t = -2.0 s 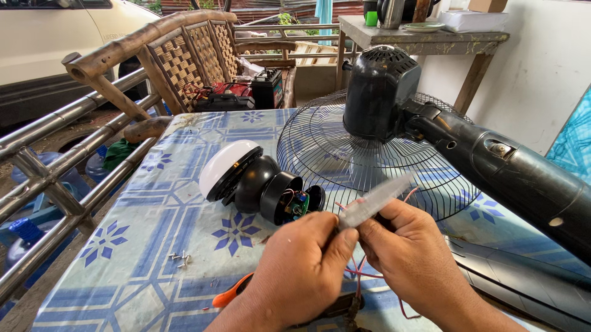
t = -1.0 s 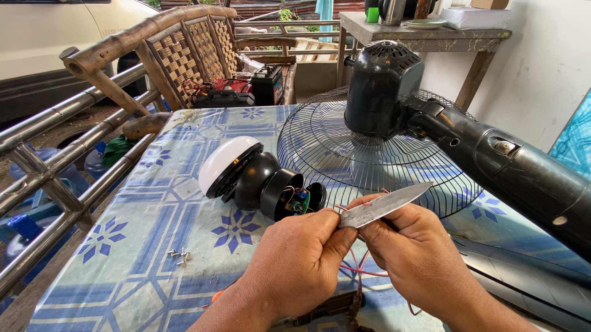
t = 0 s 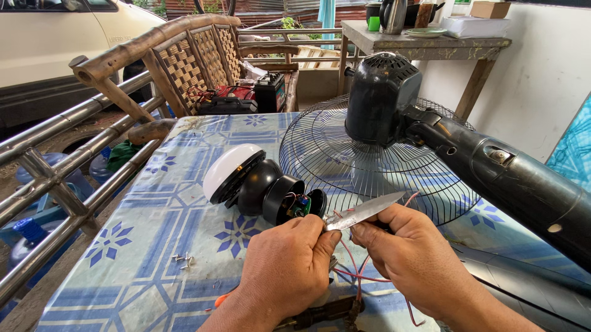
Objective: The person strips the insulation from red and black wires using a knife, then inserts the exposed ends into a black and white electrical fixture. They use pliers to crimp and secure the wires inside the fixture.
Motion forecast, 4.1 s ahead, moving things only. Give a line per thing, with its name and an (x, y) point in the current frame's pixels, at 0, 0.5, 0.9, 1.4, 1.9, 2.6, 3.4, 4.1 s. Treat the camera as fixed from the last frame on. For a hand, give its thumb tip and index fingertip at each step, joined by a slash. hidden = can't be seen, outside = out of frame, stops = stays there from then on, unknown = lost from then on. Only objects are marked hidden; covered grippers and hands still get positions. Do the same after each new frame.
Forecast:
wooden-handled knife: (336, 222) (310, 189) (306, 194) (348, 227) (349, 226) (342, 231) (312, 197) (310, 197)
short red wire: (408, 304) (356, 213) (342, 224) (392, 290) (395, 289) (402, 290) (345, 219) (342, 223)
left hand: (333, 239)/(318, 246) (326, 215)/(321, 216) (335, 215)/(334, 221) (356, 243)/(336, 253) (354, 239)/(330, 252) (347, 239)/(323, 250) (335, 223)/(337, 225) (333, 218)/(335, 227)
right hand: (353, 223)/(345, 227) (362, 215)/(355, 221) (345, 229)/(338, 223) (362, 217)/(352, 219) (361, 225)/(347, 228) (356, 232)/(350, 233) (355, 220)/(345, 226) (349, 228)/(338, 231)

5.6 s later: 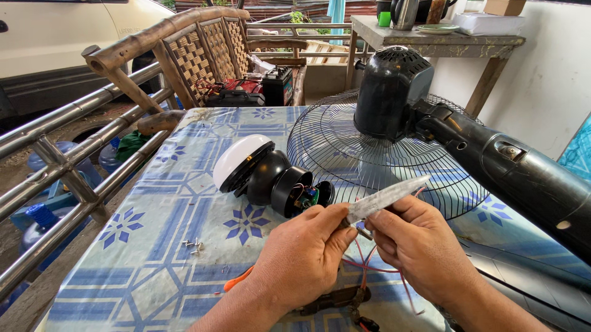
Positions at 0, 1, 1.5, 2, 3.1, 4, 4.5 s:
short red wire: (404, 281) (391, 253) (394, 270) (387, 260) (384, 257) (390, 255) (395, 273)
left hand: (352, 232)/(352, 215) (351, 242)/(345, 227) (348, 239)/(347, 221) (351, 239)/(347, 232) (349, 239)/(345, 232) (345, 232)/(339, 225) (350, 237)/(347, 228)

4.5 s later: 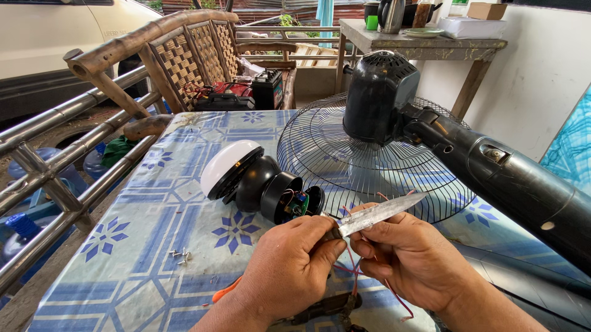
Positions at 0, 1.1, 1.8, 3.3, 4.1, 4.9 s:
wooden-handled knife: (347, 226) (335, 202) (353, 222) (262, 180) (289, 253) (289, 253)
short red wire: (386, 279) (394, 286) (390, 279) (383, 271) (313, 201) (206, 167)
left hand: (341, 244)/(337, 235) (332, 212)/(325, 212) (344, 242)/(334, 248) (270, 204)/(263, 208) (299, 210)/(306, 211) (183, 154)/(195, 162)
right hand: (365, 219)/(355, 221) (369, 210)/(355, 215) (365, 210)/(354, 216) (360, 212)/(345, 205) (335, 191)/(335, 190) (276, 211)/(303, 197)

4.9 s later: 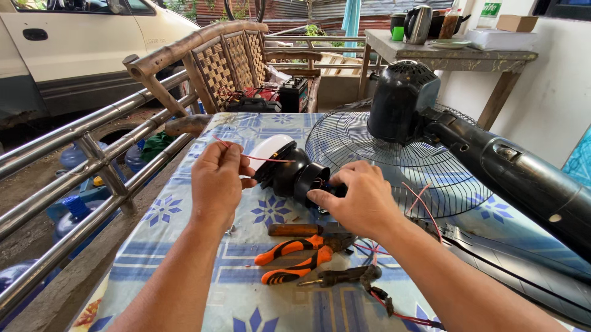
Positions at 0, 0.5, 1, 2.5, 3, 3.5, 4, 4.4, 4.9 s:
short red wire: (254, 158) (247, 164) (257, 174) (255, 166) (283, 179) (297, 174) (305, 175) (311, 159) (323, 178)
black and white light fixture: (292, 172) (286, 169) (282, 169) (300, 166) (299, 162) (304, 157) stops
left hand: (236, 146)/(245, 153) (231, 147)/(234, 154) (256, 169)/(262, 175) (241, 160)/(244, 158) (271, 167)/(274, 166) (261, 157)/(268, 164) (286, 160)/(290, 158) (303, 171)/(307, 165) (309, 186)/(315, 182)
right hand: (312, 197)/(334, 187) (309, 184)/(323, 180) (316, 201)/(315, 182) (316, 194)/(326, 189) (312, 185)/(312, 175) (325, 186)/(325, 185) (324, 183)/(321, 188) (324, 176)/(324, 159) (337, 165)/(336, 176)

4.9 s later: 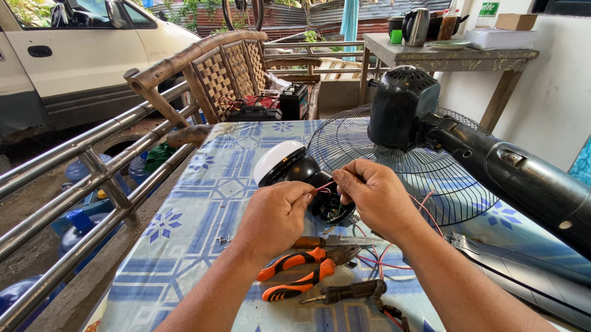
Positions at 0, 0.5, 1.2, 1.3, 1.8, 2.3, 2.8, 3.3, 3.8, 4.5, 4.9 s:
short red wire: (322, 187) (319, 183) (319, 183) (321, 181) (335, 197) (332, 187) (273, 171) (275, 183) (279, 189) (303, 182) (314, 186)
black and white light fixture: (301, 173) (301, 173) (301, 173) (301, 173) (301, 173) (301, 173) (295, 176) stops
left hand: (308, 197)/(314, 192) (308, 194)/(313, 191) (310, 186)/(312, 188) (313, 182)/(316, 187) (329, 198)/(333, 205) (310, 194)/(312, 197) (265, 179)/(266, 181) (268, 188)/(269, 187) (272, 194)/(274, 189) (295, 190)/(297, 185) (314, 190)/(315, 188)
right hand: (337, 174)/(336, 185) (335, 180)/(332, 172) (327, 176)/(323, 189) (328, 173)/(323, 175) (342, 201)/(343, 199) (358, 180)/(356, 196) (298, 208)/(339, 186) (308, 212)/(328, 170) (314, 215)/(327, 165) (322, 172)/(317, 167) (319, 171)/(313, 172)

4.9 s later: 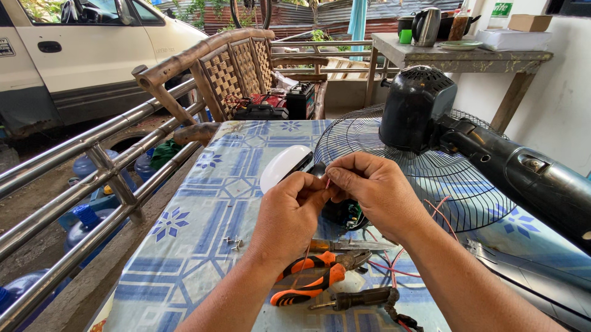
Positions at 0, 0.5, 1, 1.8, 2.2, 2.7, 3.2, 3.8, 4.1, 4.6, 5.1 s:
short red wire: (326, 187) (321, 190) (296, 186) (314, 183) (317, 186) (303, 214) (311, 214) (279, 240) (271, 247) (275, 248) (277, 245)
black and white light fixture: (312, 175) (312, 175) (312, 175) (312, 175) (312, 175) (312, 175) (322, 186) (322, 186) (324, 188) (321, 188) (319, 190)
left hand: (326, 191)/(327, 190) (321, 189)/(320, 194) (274, 161)/(277, 165) (275, 167)/(280, 169) (281, 168)/(284, 171) (293, 177)/(294, 182) (303, 183)/(304, 186) (301, 192)/(309, 192) (302, 194)/(309, 194) (308, 194)/(314, 194) (309, 193)/(318, 195)
right hand: (332, 172)/(326, 173) (328, 177)/(325, 175) (313, 200)/(312, 191) (359, 178)/(351, 182) (369, 175)/(356, 181) (358, 168)/(360, 165) (327, 227)/(337, 190) (329, 226)/(332, 169) (330, 228)/(333, 167) (328, 228)/(333, 166) (332, 201)/(333, 177)

